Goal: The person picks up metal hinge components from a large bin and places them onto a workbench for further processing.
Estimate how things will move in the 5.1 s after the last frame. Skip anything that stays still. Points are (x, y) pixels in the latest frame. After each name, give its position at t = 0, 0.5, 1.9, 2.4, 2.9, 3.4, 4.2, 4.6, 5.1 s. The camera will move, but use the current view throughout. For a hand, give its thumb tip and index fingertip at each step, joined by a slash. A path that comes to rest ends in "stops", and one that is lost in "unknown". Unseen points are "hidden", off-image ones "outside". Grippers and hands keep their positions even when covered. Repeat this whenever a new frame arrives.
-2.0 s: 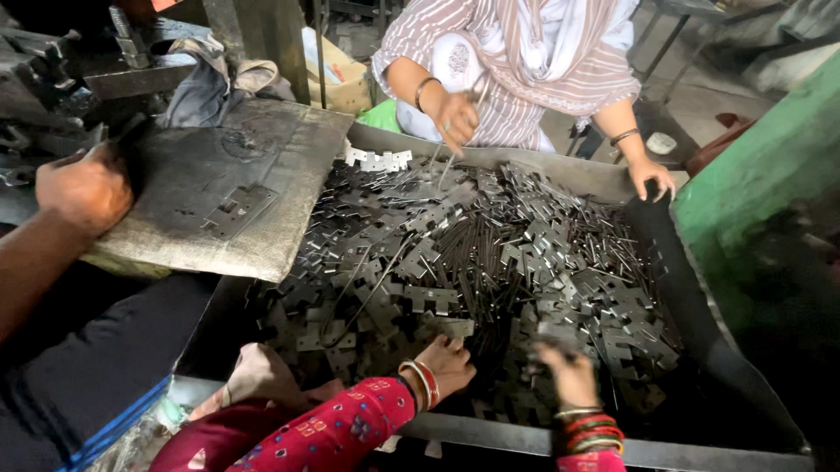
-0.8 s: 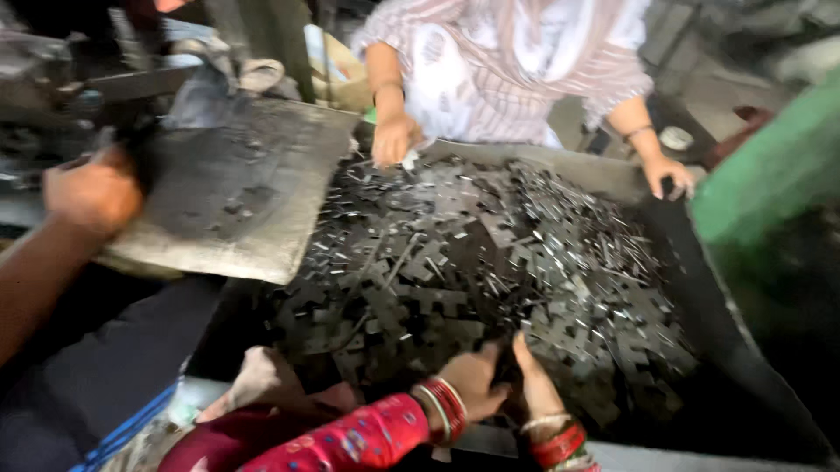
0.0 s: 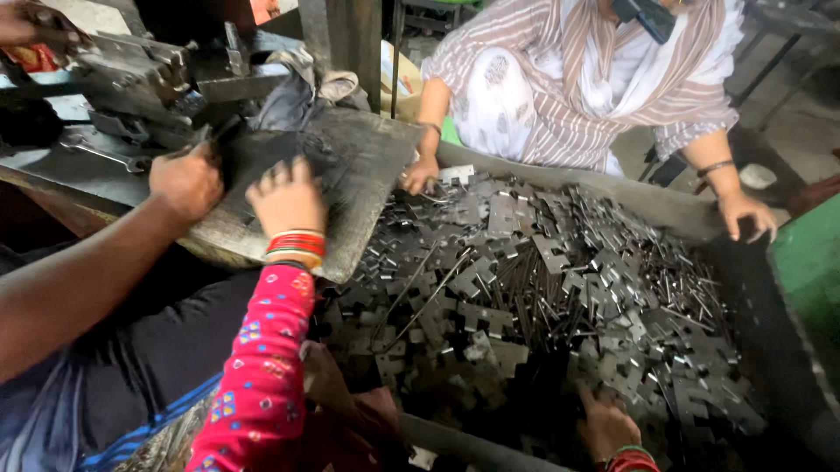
notched steel hinge leaf: (299, 157) (315, 213) (315, 213) (315, 213) hidden hidden hidden hidden hidden
notched steel hinge leaf: (483, 349) (481, 352) (523, 345) (521, 314) (280, 183) hidden hidden hidden hidden
notched steel hinge leaf: hidden (647, 425) (559, 403) (523, 319) (286, 191) hidden hidden hidden hidden
notched steel hinge leaf: hidden hidden hidden hidden (611, 394) (631, 380) (626, 390) (623, 396) (549, 379)
notched steel hinge leaf: hidden hidden hidden hidden hidden hidden (478, 350) (481, 333) (543, 369)
left hand: (316, 179)/(297, 157) (473, 377)/(473, 370) (538, 369)/(525, 350) (501, 332)/(504, 309) (262, 180)/(259, 176) (489, 317)/(479, 308) (485, 394)/(481, 382) (484, 351)/(478, 328) (540, 401)/(537, 365)
right hand: (586, 428)/(583, 386) (702, 418)/(656, 401) (576, 379)/(550, 380) (585, 421)/(605, 396) (598, 402)/(620, 384) (658, 389)/(653, 391) (548, 433)/(533, 403) (597, 392)/(600, 386) (573, 378)/(544, 370)

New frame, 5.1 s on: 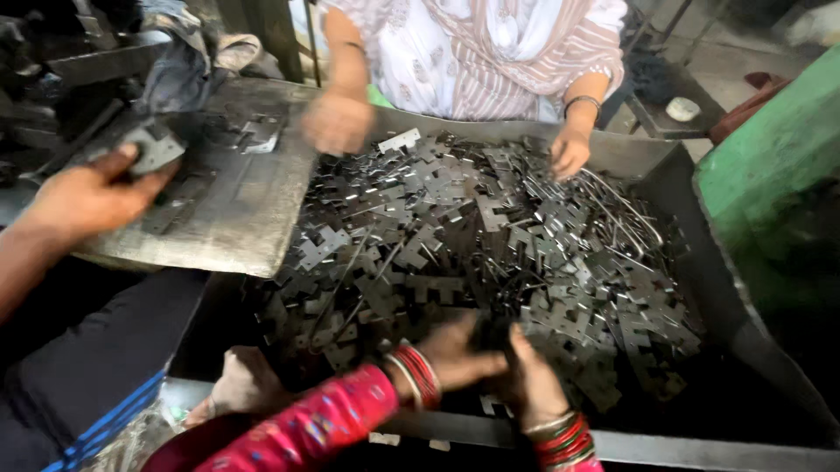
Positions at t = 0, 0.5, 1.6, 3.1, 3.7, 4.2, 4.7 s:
notched steel hinge leaf: (499, 336) (243, 176) (213, 205) hidden hidden hidden hidden
notched steel hinge leaf: (488, 330) hidden (226, 196) hidden hidden hidden hidden
notched steel hinge leaf: hidden hidden (417, 292) (488, 342) (435, 251) (231, 180) (215, 200)
notched steel hinge leaf: hidden hidden hidden hidden hidden (528, 335) (583, 369)
left hand: (489, 361)/(485, 326) (245, 191)/(232, 166) (422, 323)/(414, 308) (492, 360)/(476, 337) (408, 283)/(413, 258) (255, 194)/(234, 160) (406, 343)/(403, 339)
right hand: (519, 332)/(493, 329) (528, 374)/(543, 344) (494, 387)/(479, 366) (517, 322)/(495, 329) (475, 387)/(491, 373) (517, 344)/(522, 333) (626, 339)/(576, 329)

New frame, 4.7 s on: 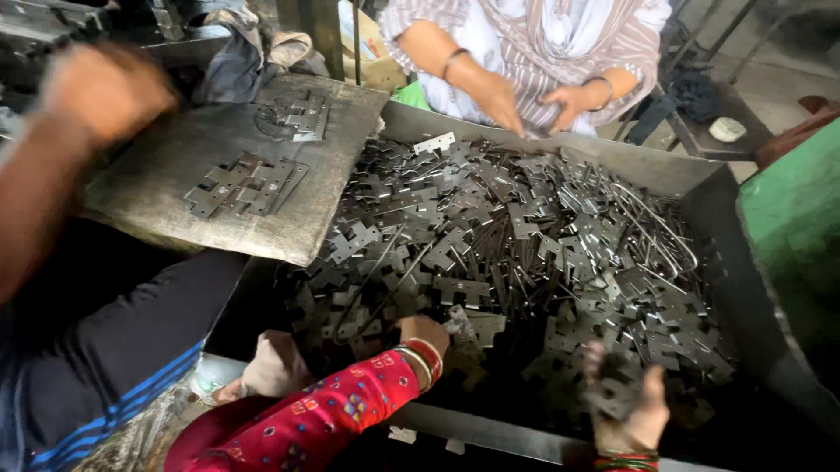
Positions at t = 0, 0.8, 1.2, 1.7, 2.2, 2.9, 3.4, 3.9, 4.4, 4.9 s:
notched steel hinge leaf: (617, 391) (576, 367) (558, 356) (524, 342) (335, 164) (265, 183) (265, 183) (265, 183) hidden hidden
notched steel hinge leaf: hidden (453, 281) (472, 259) (500, 324) (343, 158) (279, 182) (279, 182) (279, 182) hidden hidden
notched steel hinge leaf: hidden hidden hidden hidden hidden (628, 348) (525, 332) (611, 343) (515, 351) (374, 152)
notched steel hinge leaf: hidden hidden hidden hidden hidden (480, 326) (480, 327) (481, 285) (507, 348) (373, 147)
left hand: (434, 344)/(431, 339) (441, 274)/(436, 242) (454, 276)/(463, 252) (487, 337)/(491, 323) (323, 184)/(318, 167) (458, 340)/(457, 339) (458, 368)/(462, 363) (472, 258)/(481, 273) (514, 377)/(500, 347) (355, 190)/(351, 173)
right hand: (667, 365)/(613, 349) (468, 380)/(462, 371) (563, 334)/(547, 326) (517, 354)/(518, 342) (529, 374)/(548, 360) (636, 378)/(620, 361) (514, 338)/(533, 341) (580, 339)/(582, 333) (532, 340)/(509, 341) (572, 346)/(587, 318)

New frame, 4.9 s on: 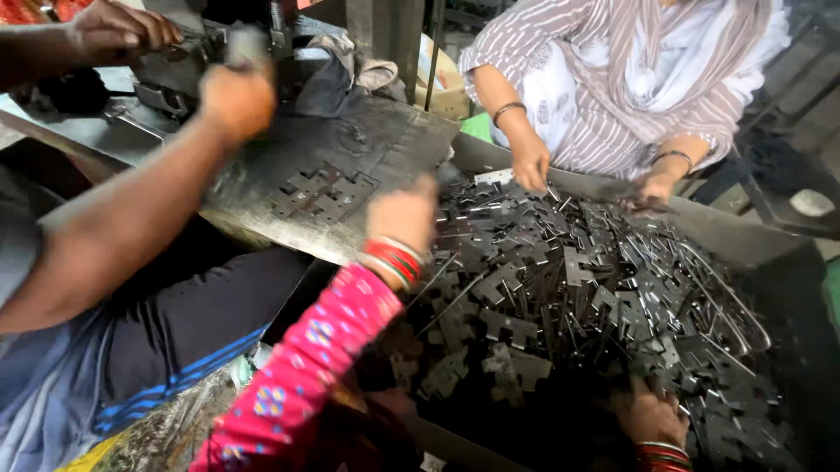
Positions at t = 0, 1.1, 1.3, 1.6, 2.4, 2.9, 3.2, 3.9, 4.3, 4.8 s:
notched steel hinge leaf: hidden (651, 387) (697, 396) (676, 403) (625, 419) (636, 419) (643, 419) (481, 242) (353, 186) (344, 194)
notched steel hinge leaf: hidden hidden (523, 361) (524, 367) (520, 334) (519, 344) (518, 317) (481, 236) (359, 180) (354, 190)
left hand: (420, 214)/(420, 197) (506, 363)/(512, 353) (508, 388)/(519, 380) (502, 379)/(506, 373) (532, 325)/(532, 323) (525, 337)/(525, 335) (527, 308)/(528, 309) (462, 274)/(466, 253) (355, 194)/(347, 173) (509, 365)/(516, 353)
right hand: (614, 403)/(633, 375) (636, 393)/(652, 384) (723, 421)/(739, 407) (728, 431)/(718, 417) (622, 376)/(604, 380) (585, 430)/(567, 409) (658, 399)/(645, 387) (577, 392)/(604, 388) (577, 398)/(605, 384) (671, 412)/(657, 421)

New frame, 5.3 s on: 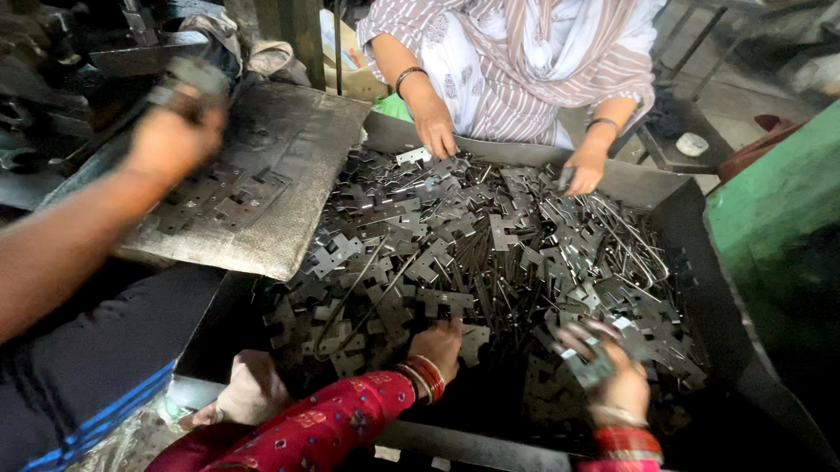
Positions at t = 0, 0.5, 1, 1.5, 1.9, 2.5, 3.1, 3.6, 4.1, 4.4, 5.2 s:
notched steel hinge leaf: (585, 357) (579, 311) (511, 350) (348, 179) (246, 197) (246, 197) (246, 197) hidden hidden hidden hidden
notched steel hinge leaf: (469, 341) (484, 346) (478, 313) (354, 171) (260, 194) (260, 194) (260, 194) hidden hidden hidden hidden
notched steel hinge leaf: hidden hidden hidden hidden (586, 326) (635, 356) (535, 308) (527, 352) (358, 247) (252, 181) (241, 196)
notched steel hinge leaf: hidden hidden hidden (461, 338) (461, 338) (464, 336) (476, 340) (481, 316) (343, 224) (261, 169) (256, 194)
notched steel hinge leaf: hidden hidden hidden hidden hidden hidden hidden hidden hidden (587, 331) (600, 370)
left hand: (448, 360)/(451, 329) (489, 343)/(485, 328) (487, 333)/(478, 317) (334, 211)/(335, 200) (345, 204)/(338, 170) (457, 344)/(462, 332) (484, 310)/(478, 332) (491, 323)/(481, 309) (373, 234)/(374, 207) (255, 187)/(245, 168) (439, 302)/(441, 296)
right hand: (609, 348)/(606, 342) (563, 309)/(582, 319) (528, 331)/(512, 332) (552, 364)/(581, 354) (565, 348)/(579, 344) (661, 354)/(642, 340) (530, 311)/(543, 317) (543, 335)/(522, 334) (556, 355)/(580, 343) (567, 358)/(581, 336) (617, 346)/(604, 330)

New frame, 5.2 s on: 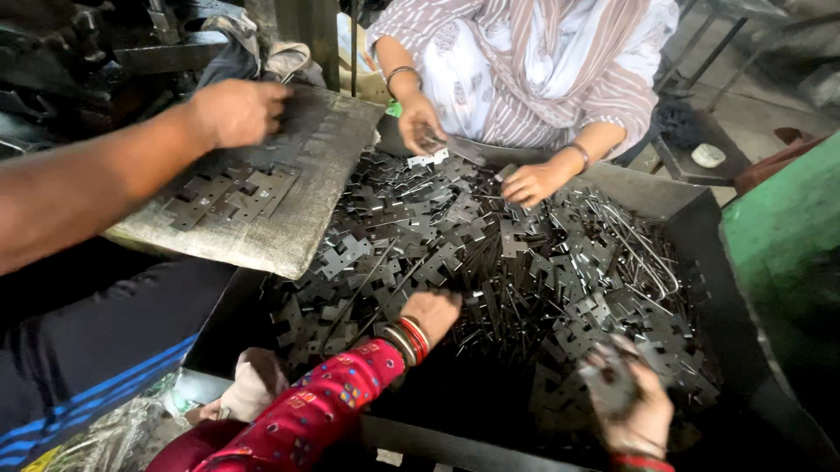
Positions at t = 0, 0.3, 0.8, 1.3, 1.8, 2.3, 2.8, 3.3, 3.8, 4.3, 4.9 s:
notched steel hinge leaf: (609, 382) (523, 313) (600, 353) (509, 342) (279, 175) (263, 199) (263, 199) (263, 199) hidden hidden hidden
notched steel hinge leaf: (453, 298) (459, 296) (449, 272) (491, 327) (288, 167) (278, 198) (278, 198) (278, 198) hidden hidden hidden
notched steel hinge leaf: hidden hidden hidden hidden (586, 328) (627, 361) (530, 337) (610, 338) (526, 361) (398, 285) (241, 193)
notched steel hinge leaf: hidden hidden hidden hidden hidden hidden (424, 269) (439, 286) (479, 312) (391, 210) (258, 192)
left hand: (448, 307)/(450, 302) (451, 276)/(445, 275) (448, 256)/(450, 260) (474, 352)/(477, 324) (285, 188)/(279, 162) (421, 300)/(429, 288) (428, 290)/(438, 275) (436, 283)/(435, 271) (488, 326)/(480, 312) (380, 239)/(381, 217) (401, 254)/(399, 247)
right hand: (628, 358)/(614, 341) (514, 312)/(522, 302) (607, 321)/(602, 329) (507, 343)/(503, 337) (561, 351)/(574, 340) (680, 349)/(631, 337) (520, 344)/(533, 337) (585, 329)/(590, 329) (537, 345)/(521, 336) (572, 365)/(586, 323) (584, 341)/(606, 332)

